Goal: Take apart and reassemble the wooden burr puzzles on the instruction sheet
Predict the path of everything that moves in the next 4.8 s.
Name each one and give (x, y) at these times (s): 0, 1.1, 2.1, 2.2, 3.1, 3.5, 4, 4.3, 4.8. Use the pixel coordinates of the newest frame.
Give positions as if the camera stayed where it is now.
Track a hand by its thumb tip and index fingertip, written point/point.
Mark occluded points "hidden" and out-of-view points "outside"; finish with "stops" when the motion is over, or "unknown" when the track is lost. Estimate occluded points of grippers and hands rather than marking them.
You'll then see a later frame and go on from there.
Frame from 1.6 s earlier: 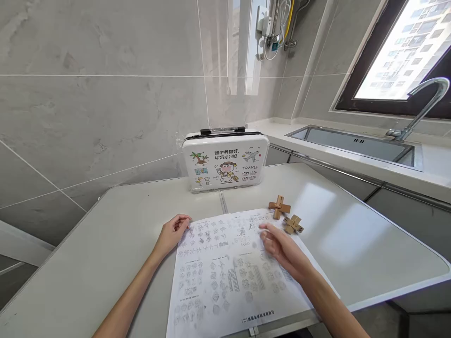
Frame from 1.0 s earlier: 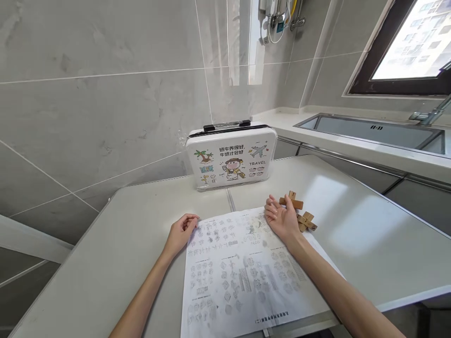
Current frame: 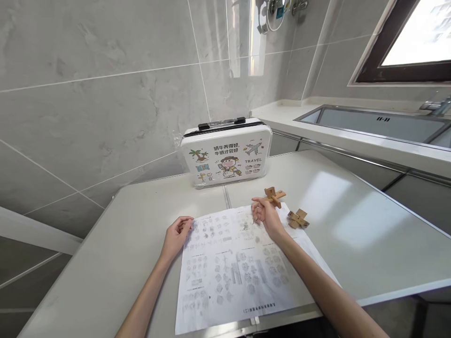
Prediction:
brown wooden cross burr puzzle: (273, 197) (250, 211) (227, 237) (227, 238) (221, 240) (219, 240) (216, 243) (214, 245) (214, 248)
left hand: (192, 221)/(193, 222) (192, 220)/(194, 222) (230, 260)/(217, 220) (232, 263)/(219, 220) (230, 260)/(218, 223) (229, 260)/(217, 224) (226, 261)/(218, 226) (224, 260)/(215, 225) (223, 262)/(215, 229)
right hand: (259, 199)/(255, 201) (244, 216)/(243, 218) (237, 239)/(233, 239) (237, 240)/(233, 240) (233, 245)/(228, 240) (230, 244)/(230, 241) (229, 242)/(229, 239) (227, 242)/(226, 239) (227, 246)/(227, 241)

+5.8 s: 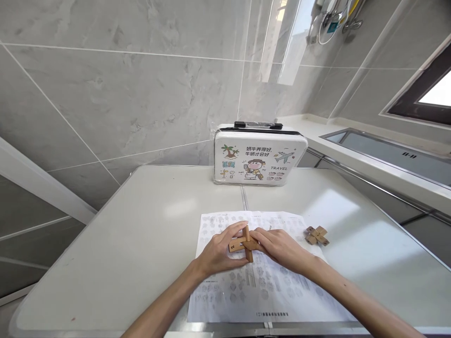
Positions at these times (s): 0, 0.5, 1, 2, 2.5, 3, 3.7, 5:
brown wooden cross burr puzzle: (246, 244) (244, 242) (241, 239) (237, 231) (239, 234) (241, 234) (244, 241) (244, 242)
left hand: (248, 259)/(248, 225) (250, 270)/(246, 219) (246, 259)/(243, 222) (241, 245)/(242, 218) (243, 254)/(243, 220) (247, 255)/(244, 218) (248, 262)/(246, 228) (246, 263)/(245, 227)
right hand: (257, 242)/(249, 240) (253, 243)/(249, 239) (251, 243)/(246, 237) (245, 241)/(250, 253) (251, 242)/(251, 251) (253, 240)/(249, 246) (256, 244)/(255, 247) (256, 245)/(253, 247)

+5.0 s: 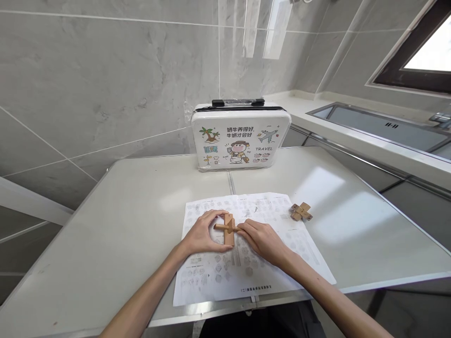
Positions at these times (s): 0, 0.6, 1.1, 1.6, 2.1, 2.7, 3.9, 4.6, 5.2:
brown wooden cross burr puzzle: (228, 229) (229, 227) (234, 221) (229, 224) (229, 224) (230, 223) (229, 235) (238, 240) (250, 242)
brown notched wooden puzzle piece: hidden hidden hidden hidden hidden hidden hidden (216, 213) (199, 213)
brown slotted wooden puzzle piece: hidden hidden hidden hidden hidden hidden hidden (236, 240) (250, 241)
left hand: (231, 249)/(229, 214) (232, 248)/(229, 213) (226, 223)/(228, 208) (222, 224)/(226, 212) (223, 225)/(227, 215) (221, 218)/(227, 212) (235, 265)/(233, 209) (225, 227)/(215, 198) (207, 223)/(200, 200)
right hand: (240, 230)/(238, 232) (240, 229)/(235, 231) (241, 226)/(241, 237) (237, 227)/(240, 240) (237, 229)/(238, 240) (237, 228)/(237, 237) (244, 235)/(244, 243) (254, 240)/(249, 245) (267, 243)/(262, 252)

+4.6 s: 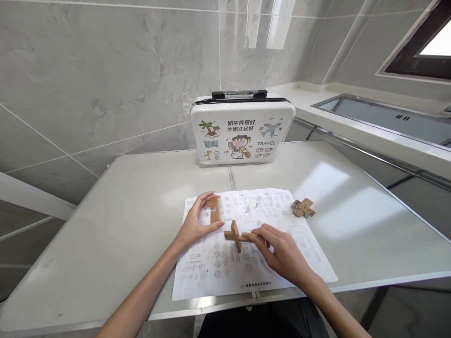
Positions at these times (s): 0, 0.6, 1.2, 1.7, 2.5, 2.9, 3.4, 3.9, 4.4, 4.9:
brown wooden cross burr puzzle: (237, 237) (254, 237) (258, 237) (262, 237) (251, 260) (252, 261) (250, 259) (250, 247) (219, 215) (207, 209)
brown notched wooden puzzle piece: (215, 209) (198, 208) stops
brown slotted wooden puzzle piece: (236, 236) (252, 237) (254, 235) (257, 238) (242, 258) (240, 260) (236, 255) (201, 237) (186, 212) (189, 216)
left hand: (224, 223)/(215, 193) (206, 219)/(200, 196) (240, 238)/(241, 221) (249, 230)/(257, 226) (235, 243)/(242, 237) (237, 244)/(237, 234) (234, 244)/(234, 233) (200, 231)/(198, 222) (186, 203)/(180, 199) (189, 206)/(185, 204)
right hand: (254, 236)/(249, 241) (267, 239)/(263, 248) (271, 239)/(265, 247) (272, 241)/(265, 250) (266, 253)/(259, 257) (265, 252)/(259, 256) (266, 251)/(259, 253) (258, 244)/(254, 248) (216, 211)/(223, 224) (204, 217)/(207, 217)

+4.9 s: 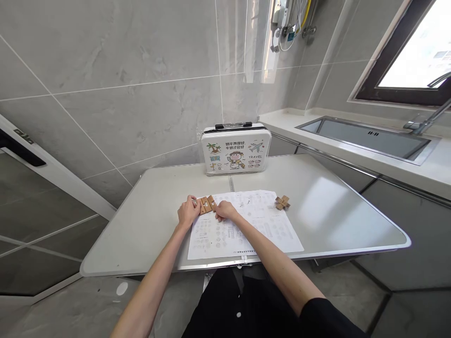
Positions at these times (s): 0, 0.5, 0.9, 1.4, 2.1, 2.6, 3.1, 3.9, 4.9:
pale chunky wooden burr puzzle: (283, 203) (283, 203) (283, 203) (283, 203) (283, 203) (283, 203) (282, 202) (236, 236) (232, 242)
left hand: (200, 201)/(197, 200) (197, 221)/(194, 215) (201, 223)/(198, 219) (204, 229)/(200, 223) (201, 228)/(196, 230) (194, 228)/(185, 236) (195, 228)/(185, 236) (233, 246)/(227, 223) (237, 258)/(232, 235)
right hand: (210, 209)/(213, 210) (214, 210)/(217, 208) (255, 214)/(254, 222) (268, 217)/(267, 222) (272, 216)/(270, 222) (289, 203)/(294, 205) (284, 199)/(286, 203) (243, 240)/(242, 236) (238, 246)/(236, 244)

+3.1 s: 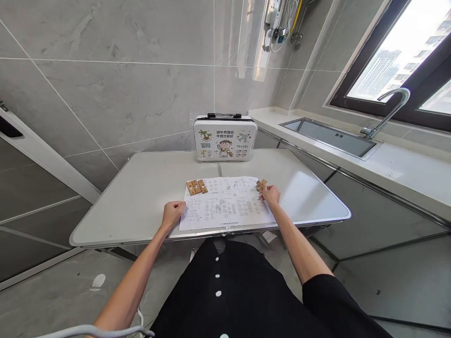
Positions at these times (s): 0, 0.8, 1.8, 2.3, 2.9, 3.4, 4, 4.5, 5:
pale chunky wooden burr puzzle: (261, 186) (221, 211) (217, 216) (215, 215) (216, 215) (219, 213) stops
left hand: (185, 204)/(175, 211) (218, 218)/(213, 201) (220, 228)/(218, 211) (220, 221)/(216, 209) (222, 224)/(218, 209) (218, 213)/(218, 205) (218, 213)/(215, 207) (216, 212)/(213, 207) (224, 225)/(221, 204)
right hand: (263, 183)/(264, 187) (227, 212)/(226, 211) (223, 218)/(220, 217) (221, 215)/(221, 212) (222, 214)/(219, 212) (224, 210)/(222, 208) (228, 207)/(225, 208) (233, 211)/(234, 212) (234, 214)/(232, 217)

